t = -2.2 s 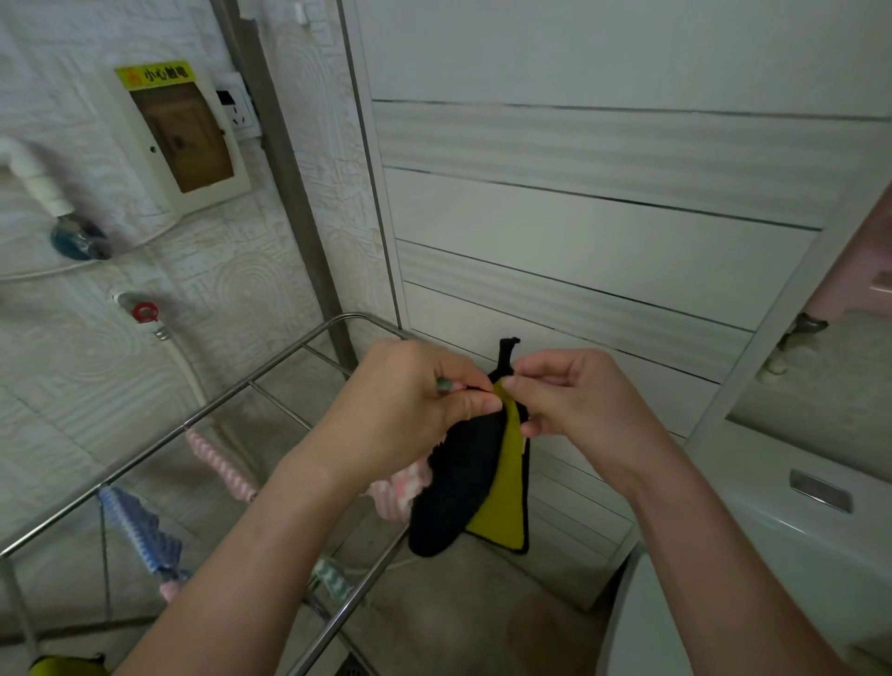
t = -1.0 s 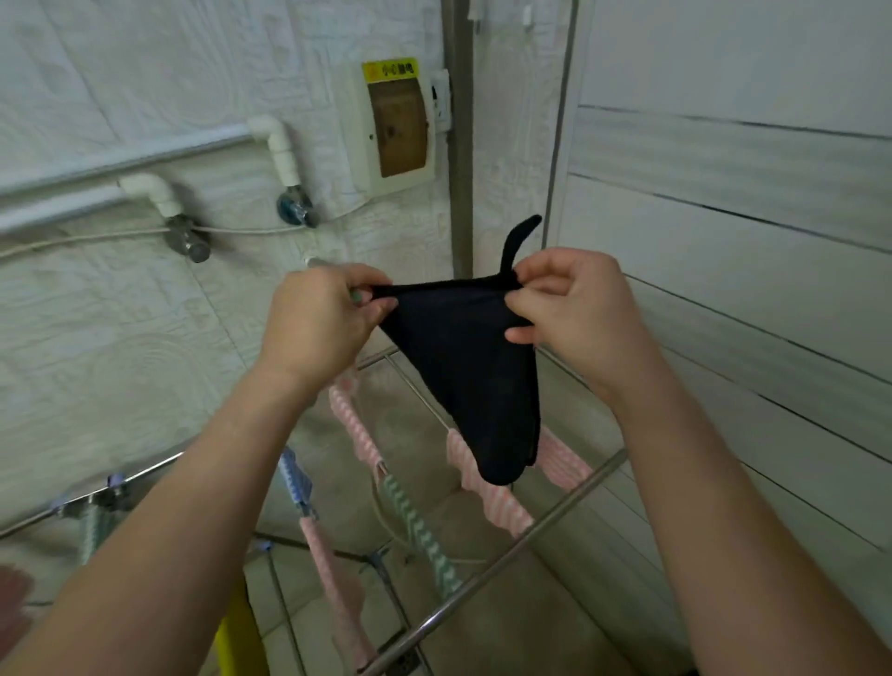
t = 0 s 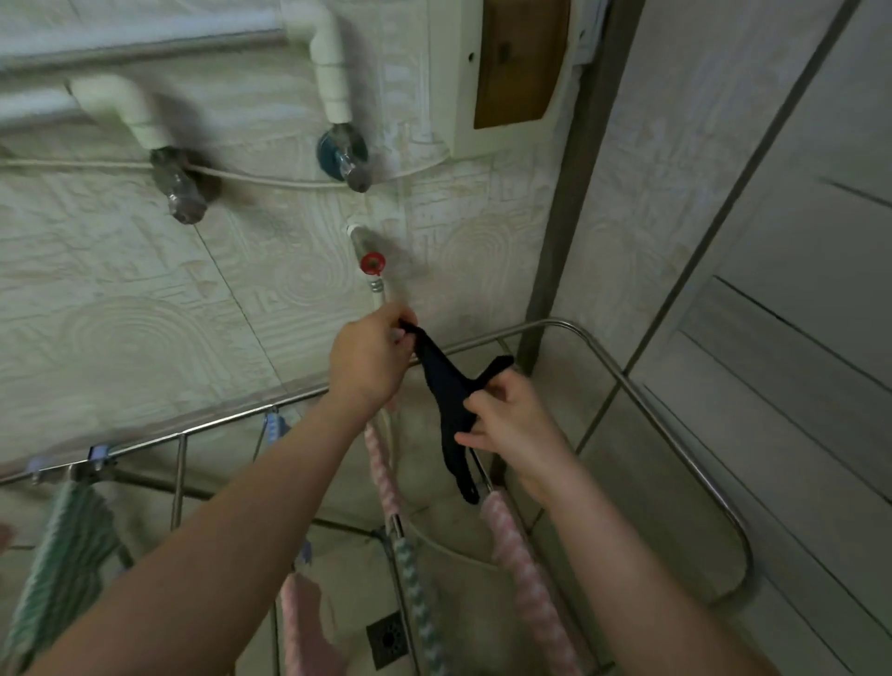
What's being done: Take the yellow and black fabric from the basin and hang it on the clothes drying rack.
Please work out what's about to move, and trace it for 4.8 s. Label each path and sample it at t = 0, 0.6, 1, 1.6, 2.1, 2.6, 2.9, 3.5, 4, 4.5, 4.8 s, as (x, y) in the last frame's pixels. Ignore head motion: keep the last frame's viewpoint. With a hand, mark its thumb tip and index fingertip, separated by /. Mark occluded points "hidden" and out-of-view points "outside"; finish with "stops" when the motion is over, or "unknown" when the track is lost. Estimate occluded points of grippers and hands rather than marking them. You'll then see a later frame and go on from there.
yellow and black cloth: (452, 397) (502, 413) (458, 422) (449, 411) (438, 379) stops
green and white striped cloth: hidden hidden (386, 469) (384, 462) (426, 455) (422, 469) (459, 445) (467, 430) (462, 493) (513, 424) (549, 411)
pink and white striped cloth: hidden (475, 408) (422, 436) (414, 428) (436, 395) (407, 405) (332, 437) (336, 481) (341, 520) (390, 474) (454, 462)
left hand: (411, 335)/(414, 324) (496, 349)/(510, 326) (436, 378)/(430, 375) (429, 374)/(425, 379) (424, 349)/(419, 346) (373, 398)/(364, 371) (318, 408)/(354, 396) (451, 449)/(451, 438) (415, 459)/(422, 448) (457, 400)/(461, 403) (500, 381)/(506, 388)
right hand: (469, 395)/(464, 386) (522, 431)/(510, 420) (510, 440)/(500, 439) (483, 433)/(484, 420) (448, 415)/(444, 404) (418, 454)/(405, 425) (445, 428)/(444, 395) (474, 436)/(470, 393) (471, 436)/(461, 452) (594, 371)/(590, 373) (637, 340)/(630, 341)

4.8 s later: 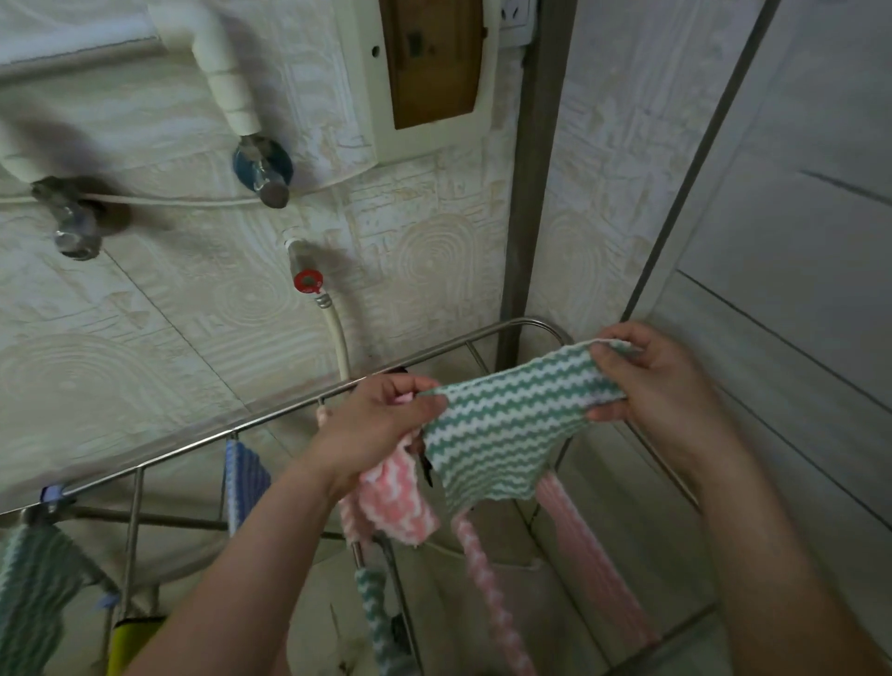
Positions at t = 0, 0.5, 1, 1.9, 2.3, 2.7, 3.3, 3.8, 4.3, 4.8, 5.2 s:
green and white striped cloth: (513, 422) (496, 404) (492, 398) (494, 396) (503, 388) stops
pink and white striped cloth: (396, 495) (419, 431) (463, 447) (456, 423) (365, 418) (214, 558) outside outside outside outside (90, 599)
left hand: (445, 402)/(452, 408) (435, 359)/(429, 380) (507, 389)/(484, 363) (467, 367)/(468, 348) (345, 363)/(351, 369) (208, 553)/(203, 509) outside outside outside outside (31, 621)/(49, 566)
right hand: (593, 348)/(586, 349) (523, 326)/(529, 328) (504, 408)/(511, 417) (511, 413)/(526, 421) (366, 422)/(358, 416) (205, 512)/(209, 501) outside outside (94, 514)/(61, 535) (57, 496)/(45, 514) (153, 527)/(170, 515)

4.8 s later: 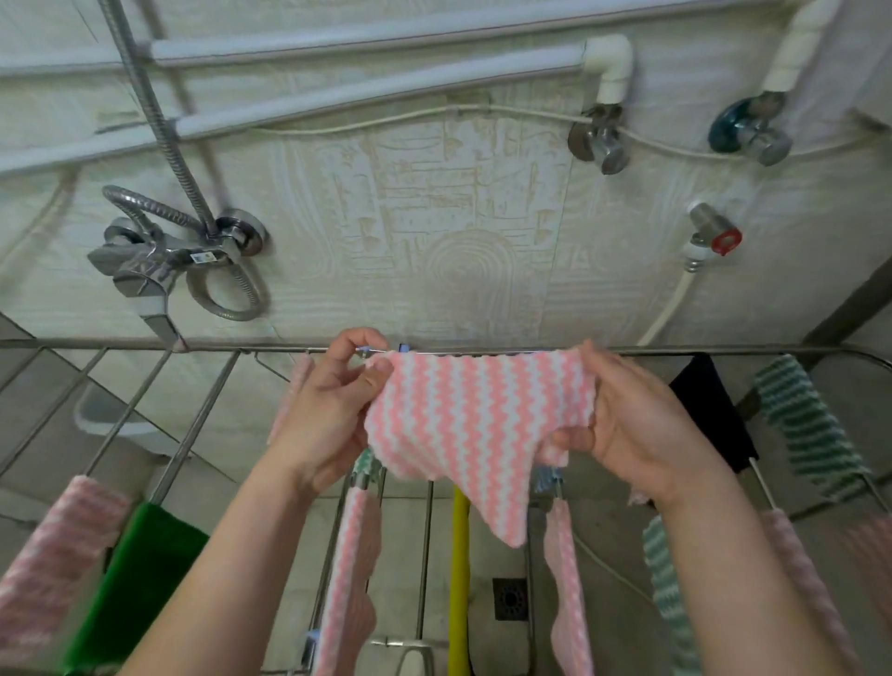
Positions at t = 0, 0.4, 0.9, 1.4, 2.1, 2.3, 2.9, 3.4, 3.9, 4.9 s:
pink and white striped cloth: (478, 422) (469, 442) (455, 426) (458, 424) (468, 417) (464, 410) (463, 409) (460, 407) (454, 423) (454, 423)
left hand: (401, 362)/(390, 354) (427, 431)/(435, 400) (420, 401)/(423, 359) (435, 409)/(431, 362) (463, 445)/(472, 444) (466, 457)/(470, 445) (463, 474)/(471, 433) (465, 496)/(464, 440) (368, 548)/(378, 510) outside
right hand: (575, 346)/(543, 357) (505, 403)/(507, 399) (492, 377)/(506, 354) (456, 429)/(466, 408) (460, 368)/(471, 397) (464, 366)/(468, 384) (468, 365)/(466, 377) (467, 400)/(466, 397) (432, 565)/(461, 542) outside

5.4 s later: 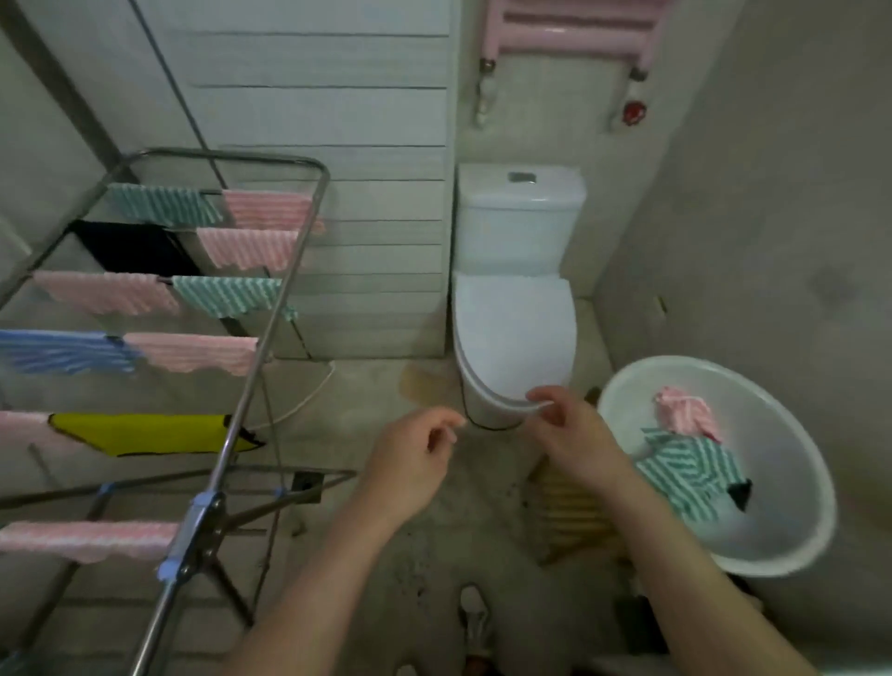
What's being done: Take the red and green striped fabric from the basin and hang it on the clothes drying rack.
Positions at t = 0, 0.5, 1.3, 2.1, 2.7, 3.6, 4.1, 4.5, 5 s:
red and black cloth: (739, 493) (739, 493) (736, 471) (800, 432) (682, 384) (312, 471) (133, 531) outside hidden
green and white striped cloth: (680, 485) (680, 485) (697, 474) (745, 426) (579, 430) (189, 632) outside outside hidden
left hand: (450, 433)/(468, 423) (613, 475)/(629, 479) (688, 492)/(685, 490) (806, 422)/(776, 406) (626, 372)/(640, 383) (209, 479)/(205, 501) (54, 666)/(88, 597) outside unknown
right hand: (528, 417)/(523, 400) (702, 514)/(719, 492) (745, 493)/(747, 478) (809, 350)/(793, 398) (674, 338)/(659, 328) (364, 339)/(379, 331) (180, 489)/(91, 507) outside unknown

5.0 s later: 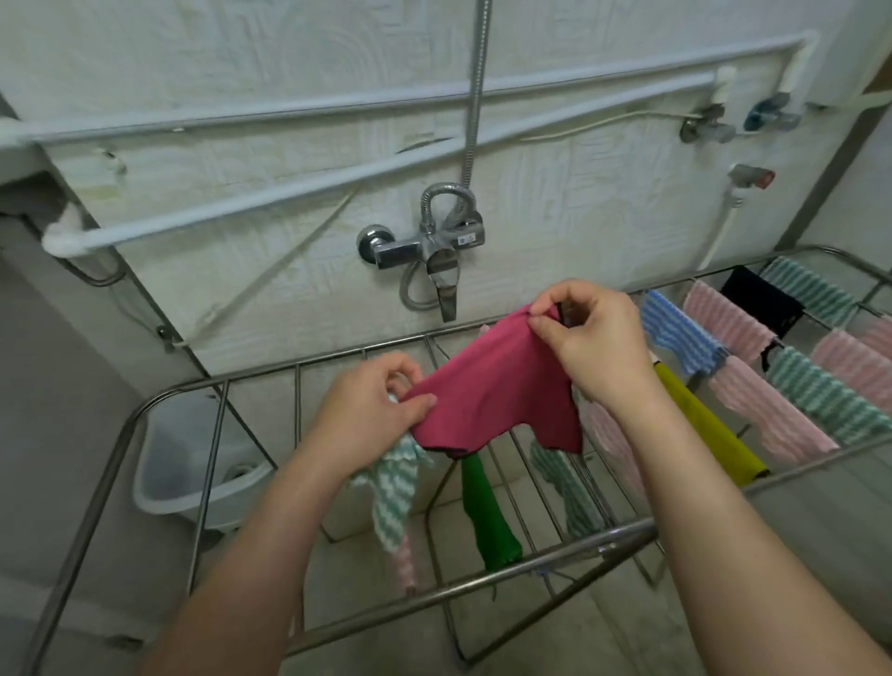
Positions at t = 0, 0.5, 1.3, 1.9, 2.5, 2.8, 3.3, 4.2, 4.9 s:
red and black cloth: (499, 390) (390, 363) (460, 382) (444, 384) (442, 388) (442, 384) (404, 360) stops
green and white striped cloth: (392, 484) (348, 382) (428, 372) (415, 386) (411, 378) (412, 399) (404, 372) (350, 390) (362, 367)
left hand: (436, 398)/(426, 393) (357, 299)/(347, 308) (443, 329)/(447, 324) (427, 343)/(424, 348) (427, 331)/(422, 339) (442, 355)/(429, 365) (397, 351)/(410, 327) (323, 364)/(333, 363) (291, 345)/(309, 338)
right hand: (530, 319)/(534, 316) (429, 343)/(425, 332) (487, 410)/(477, 408) (467, 406)/(469, 400) (476, 399)/(471, 397) (452, 407)/(454, 405) (428, 367)/(428, 361) (372, 349)/(376, 358) (381, 322)/(384, 333)

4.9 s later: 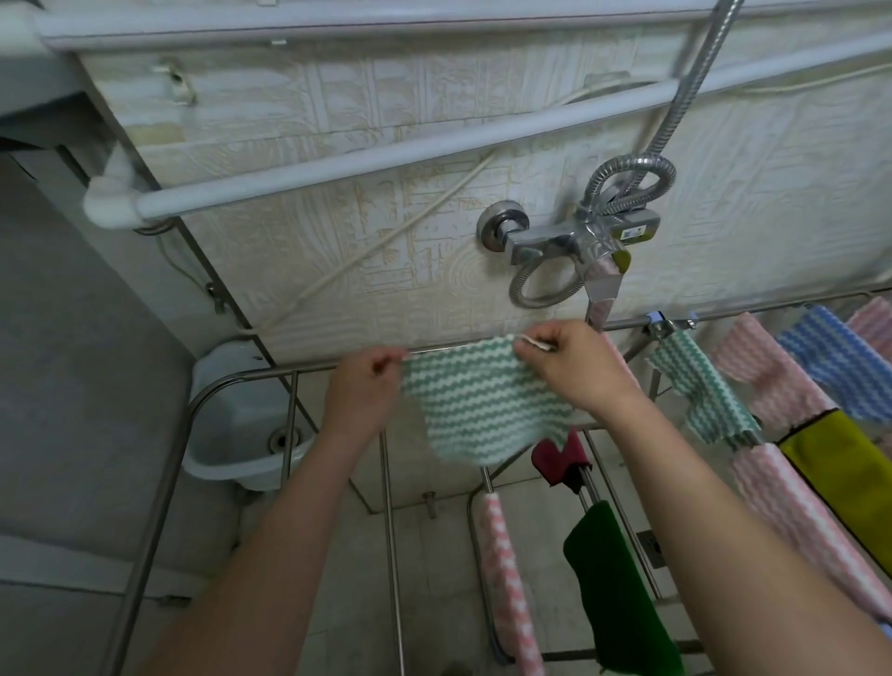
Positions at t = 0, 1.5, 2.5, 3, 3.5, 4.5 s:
green and white striped cloth: (484, 399) (468, 411) (465, 412) (469, 428) (469, 426) (468, 417)
left hand: (392, 359)/(415, 351) (472, 466)/(477, 462) (468, 485)/(480, 487) (475, 406)/(463, 367) (482, 407)/(457, 355) (479, 411)/(478, 377)
right hand: (516, 342)/(514, 355) (491, 463)/(496, 460) (478, 411)/(481, 400) (478, 453)/(482, 436) (490, 453)/(485, 447) (526, 467)/(517, 455)

